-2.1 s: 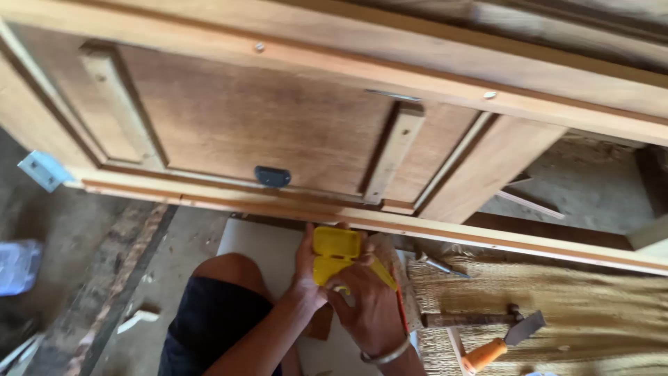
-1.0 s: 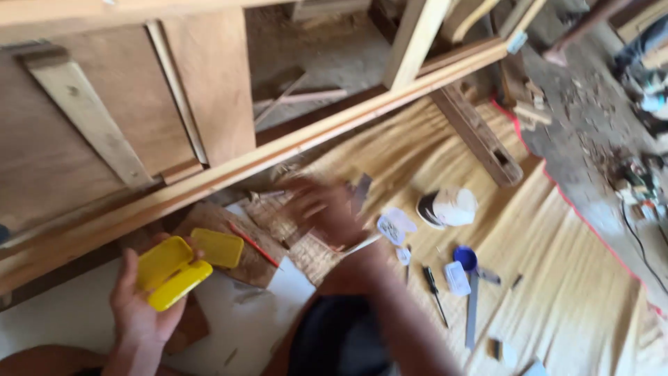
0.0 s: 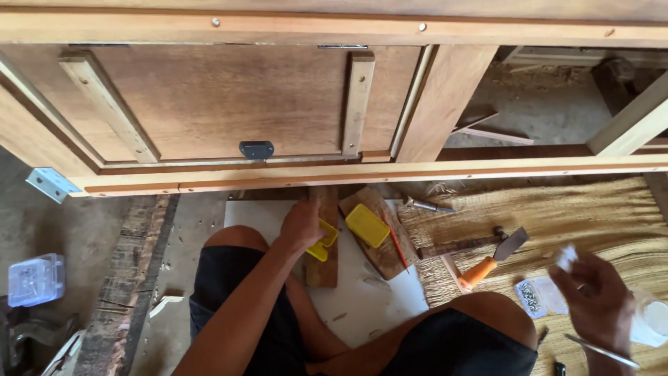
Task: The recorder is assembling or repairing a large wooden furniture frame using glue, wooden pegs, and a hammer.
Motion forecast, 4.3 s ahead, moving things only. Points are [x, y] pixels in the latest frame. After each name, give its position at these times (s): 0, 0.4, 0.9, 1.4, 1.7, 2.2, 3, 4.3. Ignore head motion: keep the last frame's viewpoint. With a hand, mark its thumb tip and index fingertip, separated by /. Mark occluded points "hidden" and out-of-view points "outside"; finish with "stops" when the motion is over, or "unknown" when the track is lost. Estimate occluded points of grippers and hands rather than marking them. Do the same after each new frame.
small yellow hinged plastic box: [322, 240] [326, 240] [330, 223] [327, 214] stops
white paper nail packet: [567, 258] [373, 220] [369, 218] [343, 228] [342, 229] [346, 235] [335, 232] [333, 221]
left hand: [327, 234]/[318, 203] [313, 229]/[317, 218] [328, 224]/[309, 206] [338, 232]/[341, 220] [337, 230]/[344, 219] [345, 249]/[347, 221] [331, 224]/[336, 226] [319, 215]/[339, 214]
right hand: [555, 269]/[576, 260] [371, 235]/[379, 215] [365, 230]/[372, 219] [341, 243]/[357, 226] [351, 229]/[353, 221] [357, 223]/[357, 221] [371, 221]/[367, 223] [347, 229]/[349, 221]

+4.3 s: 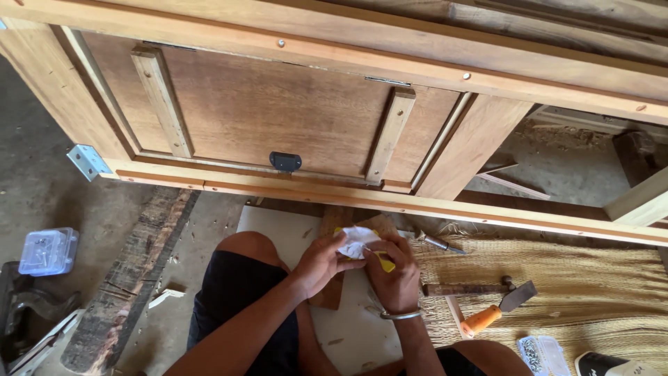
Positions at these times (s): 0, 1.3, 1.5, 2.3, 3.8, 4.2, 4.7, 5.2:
small yellow hinged plastic box: [340, 231] [340, 231] [340, 231] [347, 243] stops
white paper nail packet: [357, 241] [362, 254] [361, 261] [374, 256] [374, 242] [365, 269] [353, 247] [333, 264]
left hand: [341, 233]/[359, 236] [348, 253]/[348, 248] [347, 256]/[346, 258] [335, 254]/[337, 224] [343, 271]/[337, 227] [349, 254]/[360, 260] [344, 264]/[357, 265] [326, 260]/[336, 262]
right hand: [367, 252]/[370, 244] [378, 252]/[382, 250] [381, 257]/[384, 255] [389, 258]/[388, 254] [396, 233]/[391, 225] [378, 271]/[373, 255] [357, 255]/[364, 255] [342, 276]/[343, 262]

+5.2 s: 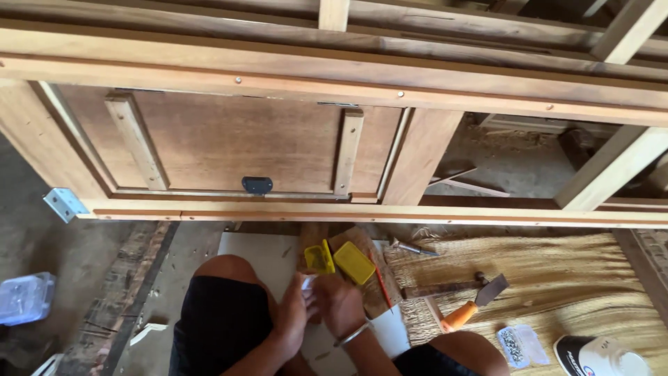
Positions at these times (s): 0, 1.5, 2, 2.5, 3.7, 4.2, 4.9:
small yellow hinged plastic box: [318, 259] [318, 259] [318, 259] [321, 270] [317, 265] [312, 257] outside
left hand: [302, 280]/[313, 281] [294, 258]/[309, 263] [294, 246]/[294, 240] [316, 276]/[312, 270] [302, 251]/[301, 243] [300, 247]/[300, 246] [310, 250]/[305, 246]
right hand: [316, 294]/[316, 280] [337, 307]/[338, 319] unknown

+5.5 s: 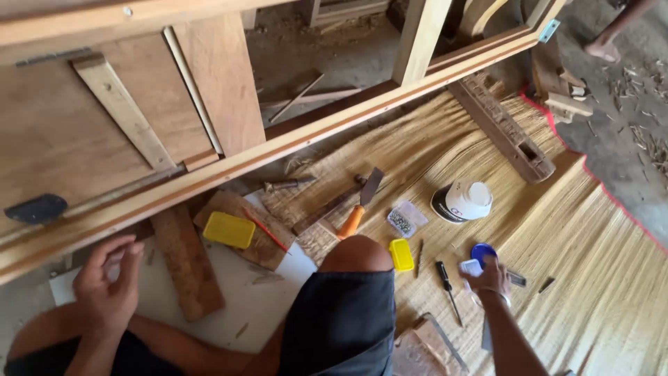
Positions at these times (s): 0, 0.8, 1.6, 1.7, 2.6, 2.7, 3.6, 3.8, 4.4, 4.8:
yellow hinged plastic box of nails: [229, 230] [229, 230] [205, 272] [204, 282] [177, 272] [172, 279] [252, 222] [233, 229] [225, 226] [218, 226]
left hand: [138, 244]/[134, 236] [19, 370]/outside [172, 252]/[224, 241] [175, 256]/[225, 245] [163, 253]/[205, 234] [151, 260]/[181, 233] [225, 240]/[226, 229] [231, 240]/[232, 229] [244, 242]/[239, 229] [245, 242]/[241, 229]
right hand: [465, 274]/[483, 260] [289, 209]/[287, 175] [221, 288]/[200, 241] [218, 291]/[210, 242] [219, 272]/[221, 262] [233, 271]/[238, 258] [273, 207]/[273, 189] [258, 204]/[255, 185] [248, 229]/[246, 223] [244, 229]/[252, 223]

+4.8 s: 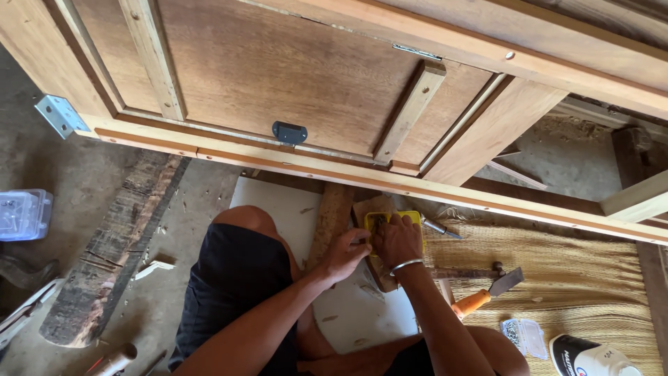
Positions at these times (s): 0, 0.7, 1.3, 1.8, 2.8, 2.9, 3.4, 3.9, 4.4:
ball-peen hammer with dark wooden handle: [463, 274] [463, 274] [463, 274] [463, 274] [465, 285] [465, 287] [501, 295] [543, 265] [467, 212]
left hand: [370, 247]/[368, 233] [370, 246]/[368, 232] [369, 244]/[368, 231] [392, 247]/[394, 237] [422, 171]/[423, 166] [420, 170]/[420, 166] [418, 171]/[417, 165] stops
right hand: [375, 237]/[382, 235] [376, 235]/[384, 233] [377, 235]/[386, 228] [395, 243]/[403, 239] [458, 273]/[471, 282] [460, 276]/[466, 285] [509, 277]/[504, 282] [542, 263]/[529, 246] [455, 241]/[475, 208]

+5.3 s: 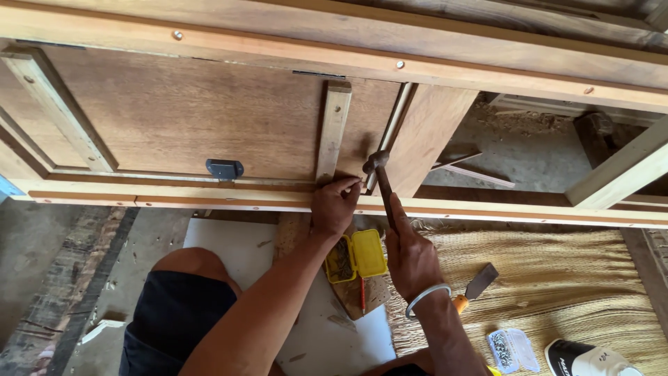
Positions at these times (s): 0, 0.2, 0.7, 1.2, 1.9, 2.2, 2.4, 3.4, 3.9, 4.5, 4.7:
ball-peen hammer with dark wooden handle: [387, 198] [381, 200] [394, 206] [406, 201] [384, 200] [378, 206] [411, 173] [381, 212] [398, 186] [389, 212] [394, 211]
left hand: [360, 184]/[360, 178] [359, 185]/[358, 179] [353, 188]/[350, 179] [344, 188]/[345, 184] [343, 190]/[344, 186] [342, 189]/[344, 186] [342, 188]/[344, 187] [343, 195]/[344, 193] [344, 190]/[345, 188] [342, 258]/[341, 253] [347, 260]/[343, 253]
right hand: [390, 231]/[397, 193] [389, 231]/[389, 191] [395, 239]/[407, 204] [399, 239]/[416, 206] [395, 236]/[398, 197] [395, 242]/[389, 202] [410, 227]/[423, 191] [397, 243]/[392, 203] [395, 232]/[396, 196] [390, 242]/[404, 211] [392, 242]/[407, 210]

